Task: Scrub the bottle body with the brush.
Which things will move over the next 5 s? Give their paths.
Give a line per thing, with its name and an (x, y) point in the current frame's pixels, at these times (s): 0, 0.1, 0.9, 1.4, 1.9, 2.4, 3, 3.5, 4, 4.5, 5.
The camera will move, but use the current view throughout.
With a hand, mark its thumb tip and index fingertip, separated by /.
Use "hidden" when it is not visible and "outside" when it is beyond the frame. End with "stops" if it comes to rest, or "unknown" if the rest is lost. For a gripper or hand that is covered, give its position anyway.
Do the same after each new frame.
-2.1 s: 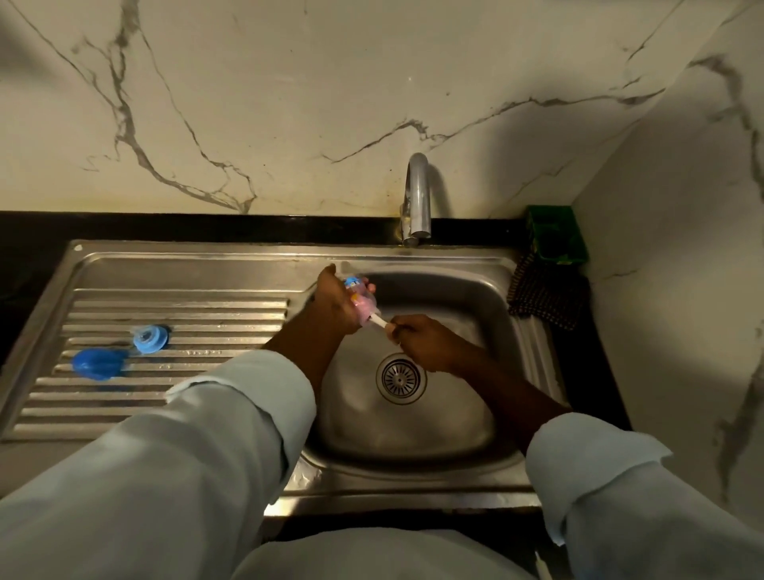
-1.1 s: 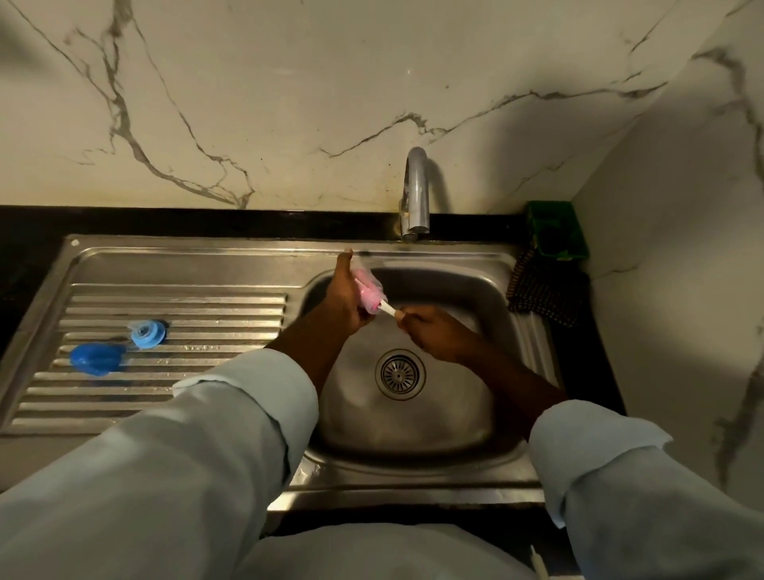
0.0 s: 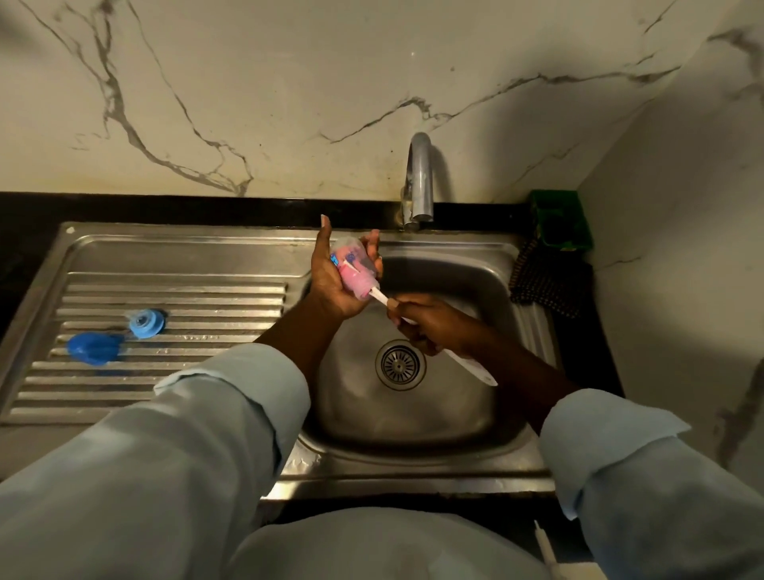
clear baby bottle body: (353, 267) (357, 263) (355, 277) (358, 279) (355, 268) (351, 277) (373, 289) (379, 286) (375, 288) (375, 294) (383, 273)
pink sponge bottle brush with white handle: (392, 306) (385, 293) (386, 307) (381, 302) (382, 297) (395, 279) (392, 264) (407, 271) (398, 265) (396, 273) (405, 284)
left hand: (339, 222)/(373, 242) (337, 220)/(372, 248) (347, 238)/(355, 260) (356, 244)/(364, 267) (348, 228)/(346, 263) (341, 239)/(360, 262) (373, 253)/(386, 277) (379, 249)/(392, 278) (376, 256)/(388, 283) (377, 270)/(387, 285) (384, 232)/(401, 273)
right hand: (391, 302)/(396, 323) (393, 295)/(397, 316) (391, 306)/(390, 327) (376, 299)/(381, 300) (386, 292)/(379, 295) (402, 283)/(397, 284) (396, 274)/(403, 244) (411, 279)/(417, 260) (396, 270)/(404, 257) (400, 276)/(403, 263) (402, 295)/(404, 277)

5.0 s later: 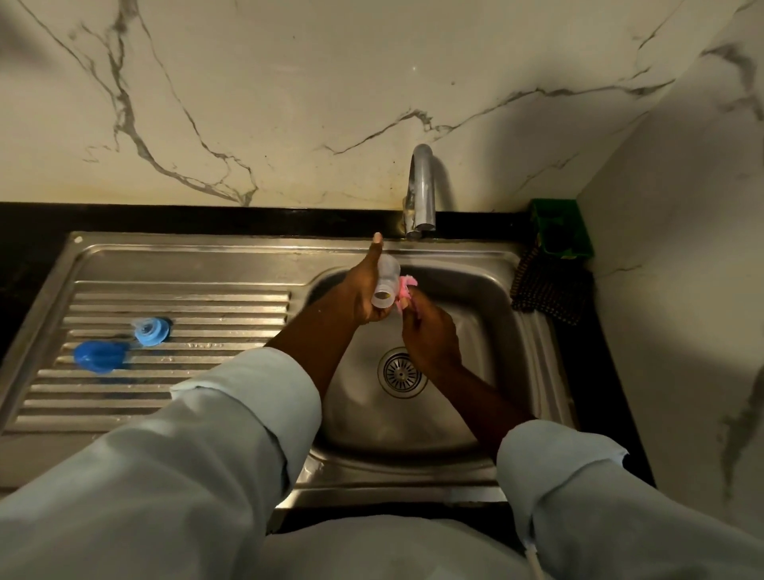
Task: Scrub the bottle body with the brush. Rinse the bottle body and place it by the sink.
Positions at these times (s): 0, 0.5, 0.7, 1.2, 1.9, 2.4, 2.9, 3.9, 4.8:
clear baby bottle body: (386, 281) (382, 294) (387, 288) (381, 274) (388, 283) (379, 283) (433, 305) (479, 320) (354, 297)
pink sponge bottle brush with white handle: (407, 292) (400, 280) (420, 268) (400, 294) (412, 271) (404, 270) (486, 280) (592, 327) (584, 338)
left hand: (386, 241)/(404, 281) (379, 266)/(397, 275) (389, 256)/(394, 282) (382, 249)/(377, 267) (392, 256)/(385, 275) (381, 259)/(378, 278) (443, 275)/(446, 292) (495, 291)/(492, 304) (354, 270)/(370, 270)
right hand: (405, 303)/(406, 285) (399, 288)/(406, 273) (420, 278)/(428, 264) (398, 296)/(396, 288) (410, 279)/(408, 273) (405, 277)/(406, 271) (482, 283)/(478, 279) (544, 308)/(577, 284) (419, 227)/(406, 237)

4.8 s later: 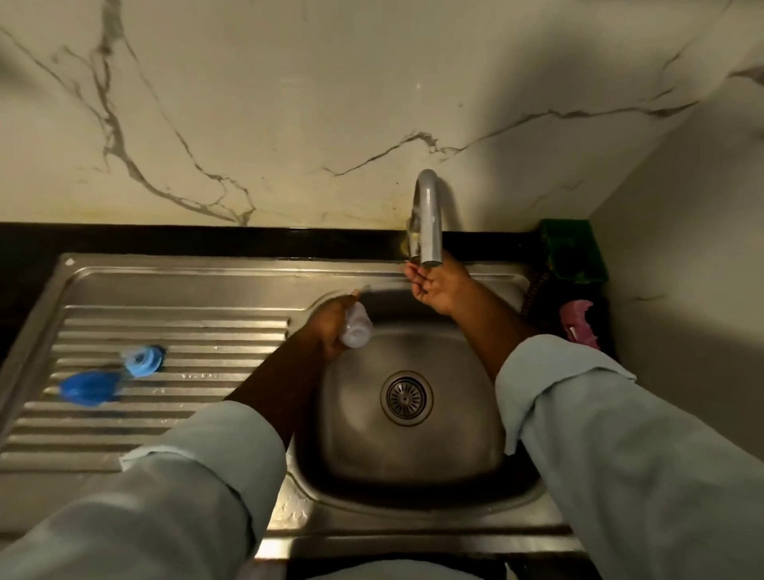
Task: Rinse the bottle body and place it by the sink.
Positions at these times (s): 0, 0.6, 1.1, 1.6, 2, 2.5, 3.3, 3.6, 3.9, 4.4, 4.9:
clear baby bottle body: (356, 325) (400, 297) (425, 300) (405, 309) (408, 311) (413, 318) (416, 315) (412, 323) (421, 318) (409, 318) (406, 340)
left hand: (356, 296)/(373, 298) (385, 280)/(400, 296) (416, 302)/(430, 320) (386, 293)/(405, 301) (398, 295)/(418, 304) (412, 297)/(423, 303) (408, 300)/(420, 326) (418, 317)/(415, 318) (396, 289)/(409, 308) (390, 298)/(399, 315) (388, 307)/(396, 326)
right hand: (424, 251)/(411, 261) (444, 302)/(431, 284) (408, 309)/(426, 289) (391, 304)/(412, 294) (394, 328)/(409, 292) (394, 319)/(412, 306) (397, 320)/(419, 288) (396, 334)/(416, 311) (398, 331)/(415, 313) (395, 330)/(403, 304) (414, 325)/(389, 353)

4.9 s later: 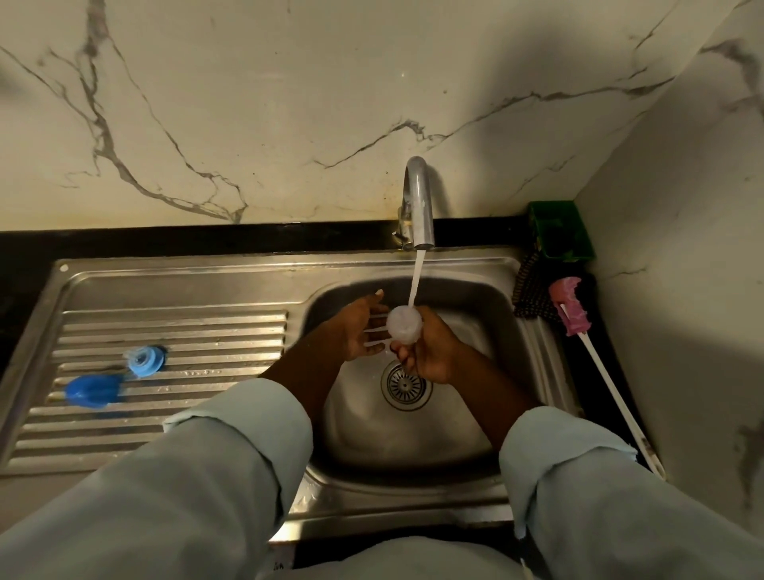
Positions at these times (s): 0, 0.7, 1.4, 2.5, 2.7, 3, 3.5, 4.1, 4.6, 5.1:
clear baby bottle body: (403, 325) (399, 311) (403, 307) (410, 302) (417, 299) (418, 302) (411, 304) (414, 316) (410, 334) (434, 343)
chrome faucet handle: (399, 237) (399, 237) (399, 237) (399, 237) (400, 234) (403, 226) stops
left hand: (384, 294)/(393, 313) (380, 299)/(387, 316) (380, 301)/(390, 319) (384, 235)/(399, 240) (388, 221)/(405, 230) (383, 205)/(402, 218) (409, 209)/(424, 229) (405, 294)/(417, 317) (385, 303)/(389, 323) (397, 330)/(392, 339)
right hand: (410, 310)/(387, 339) (384, 320)/(400, 299) (391, 318)/(403, 292) (395, 317)/(405, 291) (399, 313)/(412, 288) (400, 320)/(414, 288) (398, 320)/(412, 287) (399, 323)/(429, 289) (397, 333)/(409, 307) (437, 327)/(415, 350)

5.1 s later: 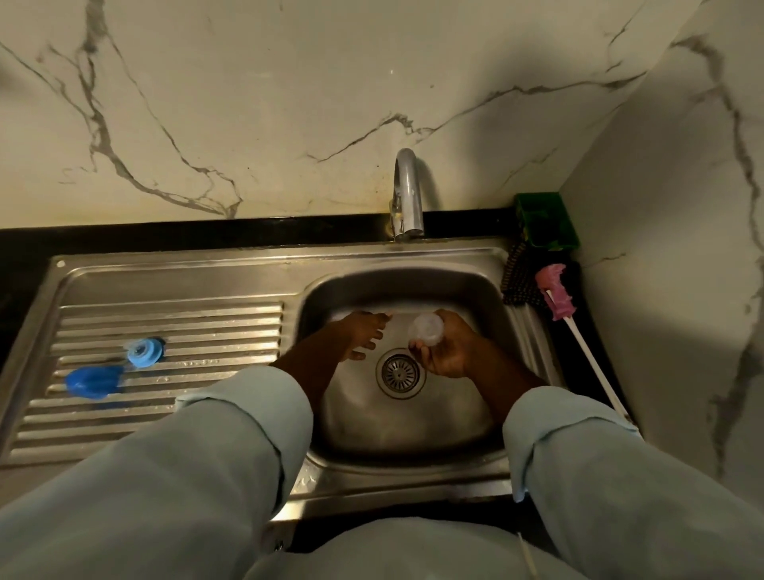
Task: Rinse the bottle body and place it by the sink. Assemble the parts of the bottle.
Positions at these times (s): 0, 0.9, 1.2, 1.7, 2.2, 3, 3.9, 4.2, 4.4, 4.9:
clear baby bottle body: (426, 330) (411, 325) (414, 349) (417, 365) (332, 349) (110, 391) (112, 401) stops
left hand: (390, 319)/(385, 328) (382, 331)/(372, 340) (388, 355)/(376, 346) (379, 362)/(366, 359) (304, 356)/(297, 357) (95, 399)/(82, 392) (85, 399)/(65, 400) (98, 390)/(69, 398) (135, 396)/(124, 401) (208, 422)/(205, 401)
right hand: (428, 315)/(408, 338) (397, 332)/(422, 312) (403, 360)/(419, 326) (408, 381)/(417, 343) (321, 352)/(345, 323) (118, 406)/(134, 361) (193, 403)/(189, 365) (220, 382)/(211, 381) (229, 399)/(229, 372) (255, 397)/(254, 373)

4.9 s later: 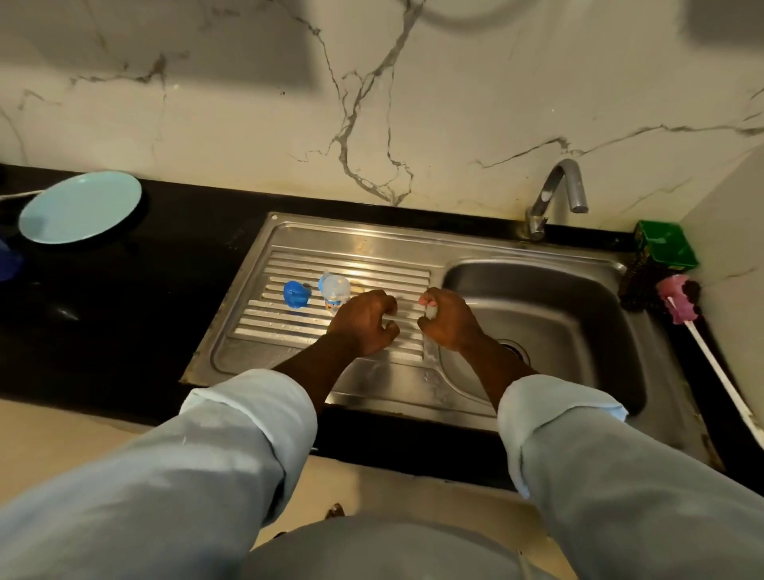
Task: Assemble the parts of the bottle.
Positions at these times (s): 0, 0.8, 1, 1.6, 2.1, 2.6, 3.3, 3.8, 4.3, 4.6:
clear baby bottle body: (337, 291) (331, 287) (329, 284) (362, 278) (407, 285) (544, 280) (577, 288) (549, 322) (567, 297) (560, 281)
light blue bottle collar with nipple: (323, 282) (323, 282) (323, 282) (338, 287) (371, 278) (506, 271) (516, 285) (496, 305) (503, 296) (508, 290)
left hand: (396, 325)/(393, 311) (301, 295)/(291, 288) (304, 292)/(297, 278) (334, 289)/(341, 269) (372, 282)/(374, 268) (513, 256)/(514, 264) (525, 271)/(525, 282) (505, 313)/(494, 298) (502, 299)/(492, 289) (516, 277)/(512, 285)
right hand: (419, 324)/(420, 306) (319, 309)/(337, 266) (317, 303)/(333, 272) (350, 290)/(376, 271) (397, 290)/(414, 275) (566, 265)/(554, 274) (593, 273)/(584, 281) (538, 319)/(551, 320) (556, 303)/(573, 290) (566, 276)/(569, 280)

